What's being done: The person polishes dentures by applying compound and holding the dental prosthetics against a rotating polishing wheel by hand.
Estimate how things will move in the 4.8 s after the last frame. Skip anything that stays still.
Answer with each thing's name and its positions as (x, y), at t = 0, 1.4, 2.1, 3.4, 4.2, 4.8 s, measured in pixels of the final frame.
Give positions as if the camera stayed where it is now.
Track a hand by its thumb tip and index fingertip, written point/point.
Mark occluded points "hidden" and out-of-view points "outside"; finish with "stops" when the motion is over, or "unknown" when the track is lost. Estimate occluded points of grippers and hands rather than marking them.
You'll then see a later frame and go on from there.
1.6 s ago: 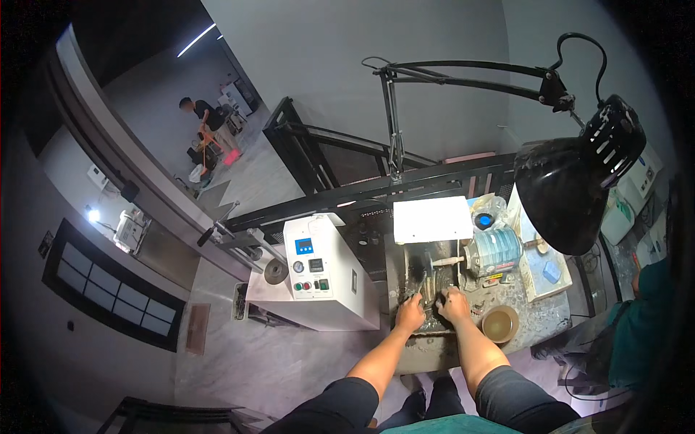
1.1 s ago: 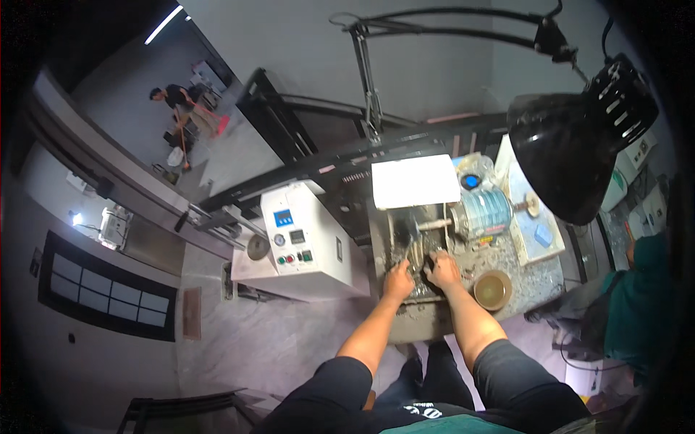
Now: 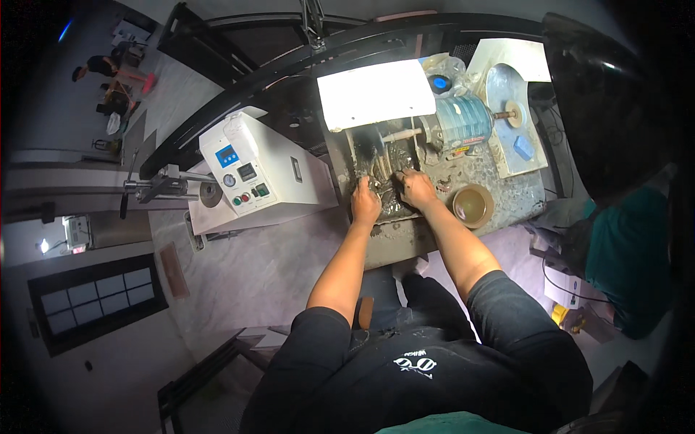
small pink denture coated in polishing paste: (367, 180) (374, 170) (373, 169) (377, 169) (369, 179) (381, 171)
left hand: (368, 191)/(368, 177) (374, 171)/(373, 165) (374, 167)/(372, 167) (378, 174)/(376, 170) (369, 183)/(364, 168) (378, 174)/(379, 165)
right hand: (404, 190)/(399, 176) (402, 175)/(396, 159) (402, 172)/(397, 160) (398, 170)/(399, 165) (391, 217)/(393, 200) (395, 170)/(398, 164)

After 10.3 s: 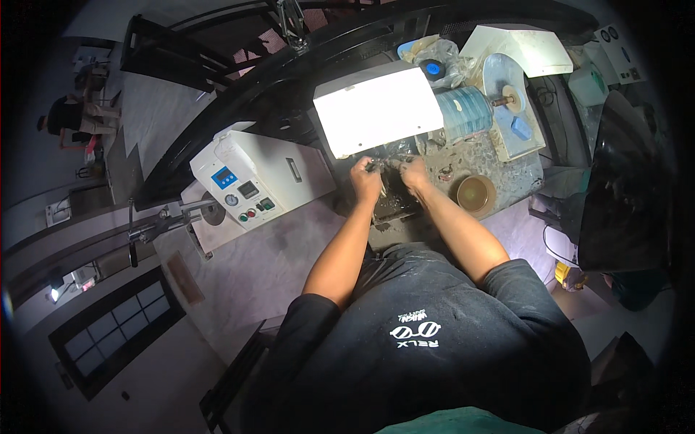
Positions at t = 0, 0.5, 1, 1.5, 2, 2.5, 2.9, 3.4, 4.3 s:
small pink denture coated in polishing paste: (380, 164) (381, 166) (377, 165) (380, 166) (380, 162) (378, 166) (386, 162) (368, 177) (381, 167)

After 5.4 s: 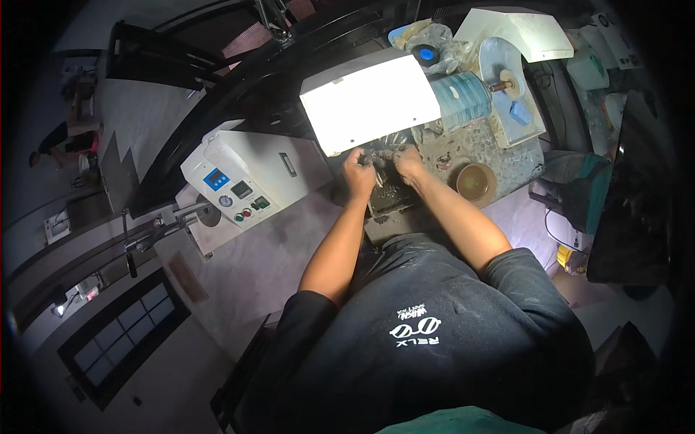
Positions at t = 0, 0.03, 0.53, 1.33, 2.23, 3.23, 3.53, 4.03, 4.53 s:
right hand: (384, 154)/(387, 156) (384, 156)/(386, 158) (392, 151)/(389, 154) (390, 153)/(389, 154) (387, 153)/(386, 154) (397, 147)/(389, 146) (386, 150)/(394, 156) stops

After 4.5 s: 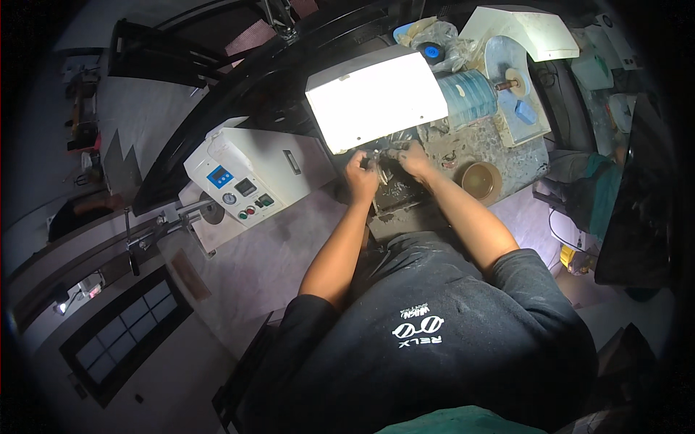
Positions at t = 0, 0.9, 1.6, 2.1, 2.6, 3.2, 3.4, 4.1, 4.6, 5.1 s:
small pink denture coated in polishing paste: (371, 158) (378, 166) (379, 152) (375, 155) (376, 154) (377, 153) (379, 154) (375, 154) (383, 151) (386, 152)
right hand: (389, 151)/(397, 148) (397, 170)/(391, 155) (395, 150)/(397, 149) stops

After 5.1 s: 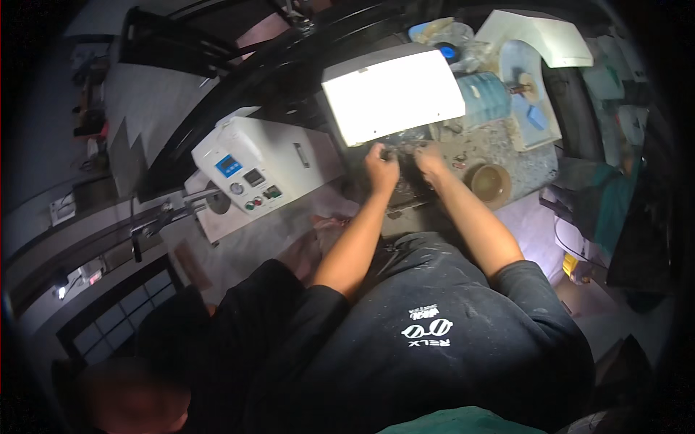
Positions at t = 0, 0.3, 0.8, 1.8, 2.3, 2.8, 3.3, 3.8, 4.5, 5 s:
small pink denture coated in polishing paste: (392, 151) (386, 154) (383, 154) (382, 153) (381, 153) (378, 165) (441, 194) (478, 229) (463, 223) (458, 213)
left hand: (386, 152)/(383, 151) (383, 157)/(382, 153) (378, 156)/(378, 153) (380, 153)/(379, 152) (378, 156)/(376, 154) (375, 171)/(373, 165) (427, 207)/(427, 196) (466, 235)/(465, 240) (452, 235)/(451, 237) (448, 221)/(447, 224)
right hand: (397, 146)/(400, 149) (399, 150)/(403, 154) (398, 151)/(403, 156) (396, 149)/(398, 149) (397, 148)/(397, 148) (398, 178)/(399, 143) (402, 178)/(401, 177) (405, 176)/(405, 179) (386, 180)/(386, 184) (399, 191)/(398, 187)

